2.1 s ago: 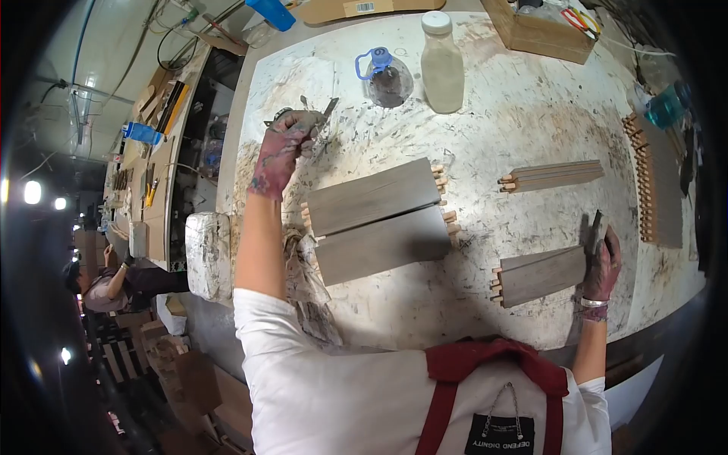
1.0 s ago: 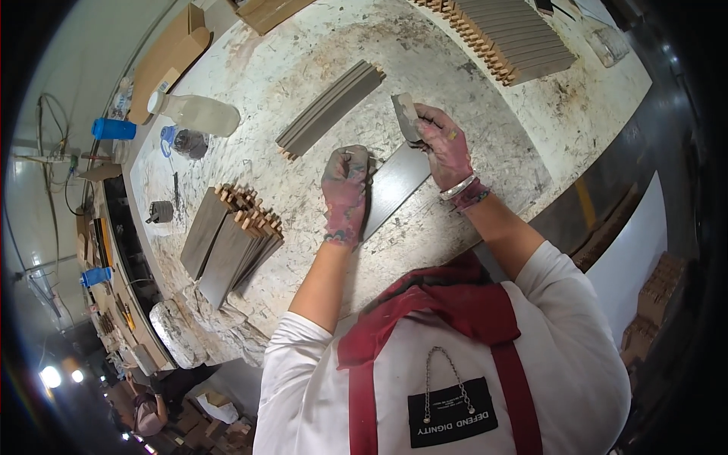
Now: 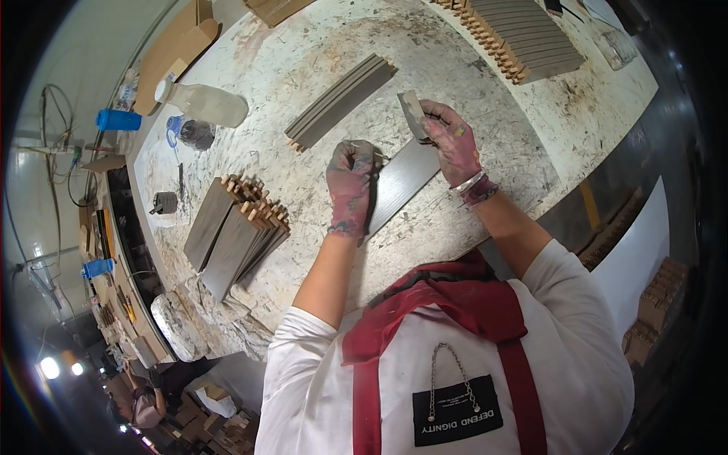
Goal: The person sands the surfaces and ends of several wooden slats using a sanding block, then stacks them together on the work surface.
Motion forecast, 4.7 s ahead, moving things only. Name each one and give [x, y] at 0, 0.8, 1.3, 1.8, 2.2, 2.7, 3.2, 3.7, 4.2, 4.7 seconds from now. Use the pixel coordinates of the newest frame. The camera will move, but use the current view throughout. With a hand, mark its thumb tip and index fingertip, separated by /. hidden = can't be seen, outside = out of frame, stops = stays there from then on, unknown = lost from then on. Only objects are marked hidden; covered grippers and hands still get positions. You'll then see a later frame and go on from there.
grey sanding block: [414, 116] [412, 116] [417, 114] [453, 121] [436, 121] [423, 110] [395, 132] [442, 112] [418, 121] [422, 113]
stained white rag: [227, 318] [227, 318] [227, 318] [227, 318] [227, 318] [227, 318] [227, 318] [224, 318] [268, 322] [393, 219]
thin touch-up brush: [377, 156] [349, 154] [215, 185] [158, 204] [154, 212] stops
left hand: [371, 149]/[372, 148] [341, 147]/[339, 152] [229, 184]/[225, 167] [172, 199]/[170, 195] [205, 213]/[200, 201] [321, 211]/[320, 200] [387, 216]/[353, 180] [217, 295]/[201, 295] [272, 335]/[262, 324] [404, 142]/[384, 136]
right hand: [423, 120]/[421, 103] [422, 121]/[419, 103] [426, 119]/[422, 104] [471, 126]/[458, 109] [451, 138]/[446, 114] [443, 112]/[429, 103] [411, 136]/[401, 119] [458, 129]/[450, 106] [435, 123]/[422, 111] [443, 118]/[429, 107]

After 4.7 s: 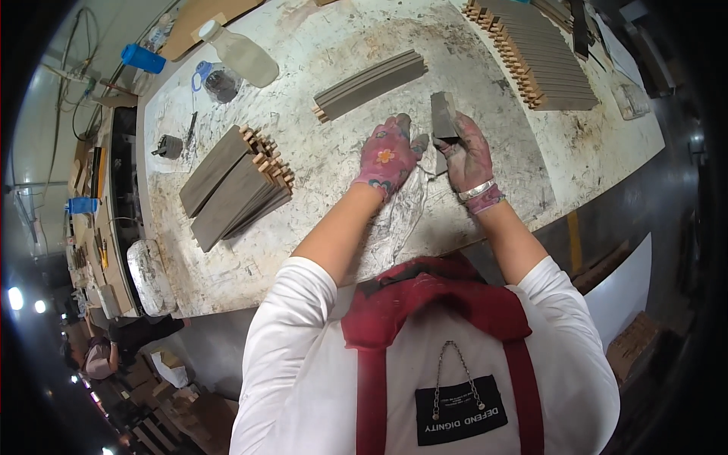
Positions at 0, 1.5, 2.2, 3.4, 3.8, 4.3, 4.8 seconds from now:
grey sanding block: [444, 116] [418, 139] [421, 136] [462, 169] [469, 173] [394, 212] [351, 250]
grey wooden slat with dowels: [398, 177] [398, 177] [398, 177] [392, 201] [399, 192] [392, 189] [375, 183]
stained white rag: [398, 205] [220, 287] stops
left hand: [422, 138]/[404, 129] [393, 196]/[373, 155] [394, 196]/[375, 155] [381, 228]/[398, 222] [388, 226]/[394, 200] [375, 229]/[385, 202] [375, 255]/[396, 222]
right hand: [462, 124]/[451, 113] [425, 146]/[415, 128] [428, 145]/[420, 134] [466, 176]/[467, 153] [472, 187]/[474, 161] [418, 223]/[400, 210] [374, 261]/[349, 244]

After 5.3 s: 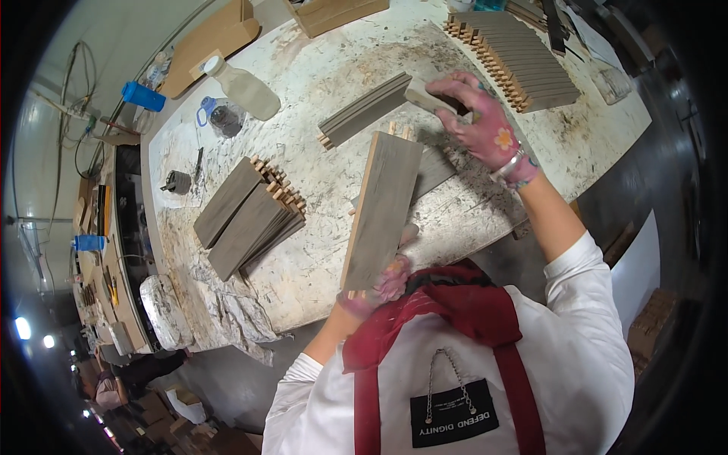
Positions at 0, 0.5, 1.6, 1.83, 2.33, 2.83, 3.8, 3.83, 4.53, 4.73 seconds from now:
grey sanding block: [430, 101] [449, 133] [438, 213] [471, 165] [439, 143] [436, 156] [461, 187] [463, 188] [337, 187] [371, 158]
grey wooden slat with dowels: [381, 210] [387, 201] [368, 191] [355, 182] [387, 204] [388, 207] [397, 186] stops
left hand: [376, 244]/[411, 239] [381, 226]/[398, 220] [376, 216]/[376, 194] [369, 218]/[364, 197] [389, 243]/[386, 231] [382, 236]/[378, 237] [390, 213]/[395, 188] [399, 216]/[399, 188] [442, 231]/[429, 198] [417, 215]/[400, 179]
right hand: [438, 115]/[432, 91] [466, 131]/[455, 118] [460, 223]/[444, 221] [486, 184]/[474, 163] [453, 162]/[446, 131] [444, 169]/[437, 147] [465, 195]/[464, 177] [466, 192]/[464, 175] [347, 191]/[334, 188] [381, 160]/[366, 147]

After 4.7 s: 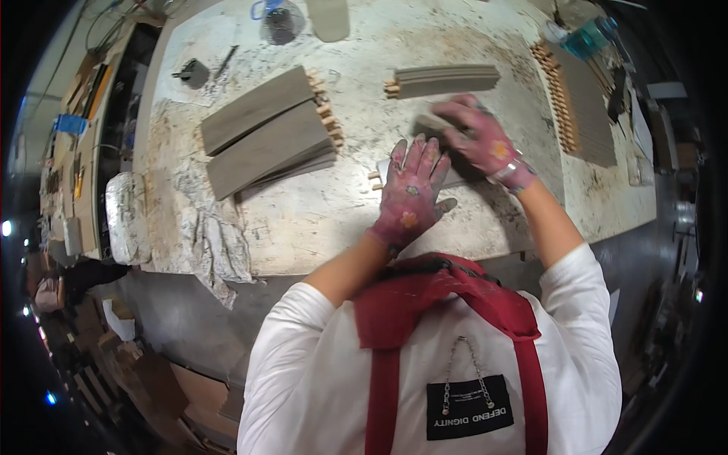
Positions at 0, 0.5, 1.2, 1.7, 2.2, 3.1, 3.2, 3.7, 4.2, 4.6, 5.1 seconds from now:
grey sanding block: [437, 125] [524, 146] [500, 151] [515, 180] [487, 135] [487, 132] [486, 131] [499, 131] stops
grey wooden slat with dowels: [430, 171] [278, 134] [261, 152] [261, 152] [261, 152] hidden hidden hidden hidden hidden hidden
left hand: [450, 200]/[450, 158] [274, 174]/[264, 125] [441, 191]/[446, 147] [431, 150]/[436, 134] [432, 180]/[426, 176] [441, 173]/[439, 152] [455, 172]/[450, 150] [447, 182]/[442, 146] [414, 163]/[403, 158] [431, 181]/[417, 161] [482, 169]/[479, 150]
right hand: [446, 132]/[437, 113] [526, 151]/[528, 130] [502, 159]/[506, 145] [517, 193]/[521, 172] [496, 138]/[491, 126] [497, 133]/[488, 125] [498, 134]/[488, 125] [502, 141]/[500, 129] stops

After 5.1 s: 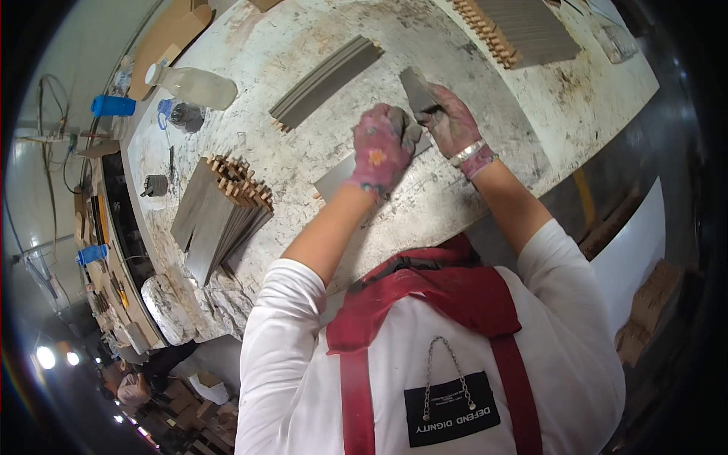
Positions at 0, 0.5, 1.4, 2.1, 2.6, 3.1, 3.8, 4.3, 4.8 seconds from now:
grey sanding block: [417, 90] [356, 146] [323, 156] [445, 88] [421, 103] [438, 154] [449, 105] [334, 202] [388, 111]
left hand: [413, 143]/[402, 125] [424, 210]/[408, 171] [426, 204]/[413, 169] [365, 206]/[342, 166] [369, 178]/[356, 142] [364, 172]/[362, 143] [382, 171]/[375, 138] [415, 183]/[407, 154] [371, 212]/[343, 173]
right hand: [430, 96]/[422, 83] [365, 151]/[357, 136] [337, 166]/[323, 164] [450, 89]/[448, 76] [426, 102]/[421, 91] [440, 166]/[436, 142] [457, 113]/[450, 88] [343, 197]/[332, 191] [392, 119]/[387, 96]

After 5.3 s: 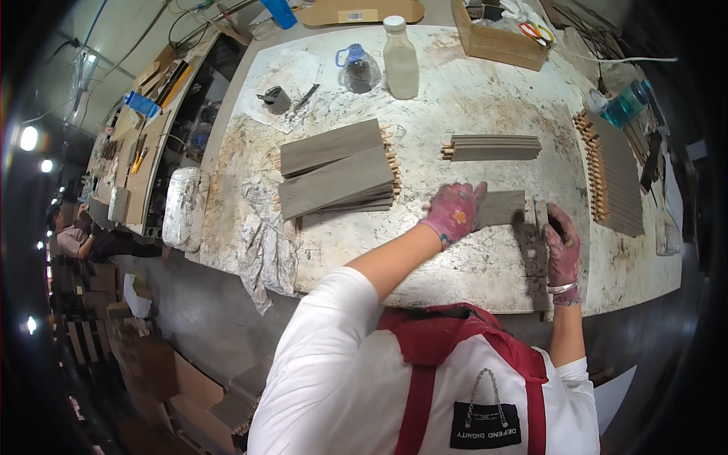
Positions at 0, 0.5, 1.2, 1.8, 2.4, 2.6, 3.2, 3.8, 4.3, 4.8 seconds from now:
grey sanding block: [543, 221] [554, 216] [550, 222] [550, 210] [545, 220] [525, 185] [457, 168] [579, 203] [578, 208] [551, 195]
grey wooden slat with dowels: [480, 209] [331, 125] [332, 142] stops
bunch of grey wooden slats: [494, 147] [494, 147] [496, 146] [493, 187] [488, 195] stops
grey wooden slat with dowels: hidden hidden hidden [496, 183] [490, 188] [490, 188] [490, 188] [490, 188] [506, 170] [495, 190]
left hand: [478, 214]/[480, 190] [316, 119]/[312, 111] [483, 163]/[483, 129] [489, 203]/[489, 161] [495, 211]/[499, 171] [506, 235]/[513, 200] [507, 230]/[511, 209] [470, 212]/[470, 166] [498, 187]/[497, 165] [499, 213]/[506, 174]
right hand: [547, 227]/[550, 208] [559, 226]/[561, 208] [561, 229]/[558, 215] [555, 205]/[555, 195] [545, 220]/[550, 207] [527, 198]/[526, 179] [463, 176]/[456, 163] [579, 204]/[579, 194] [582, 216]/[582, 203] [553, 193]/[554, 183]

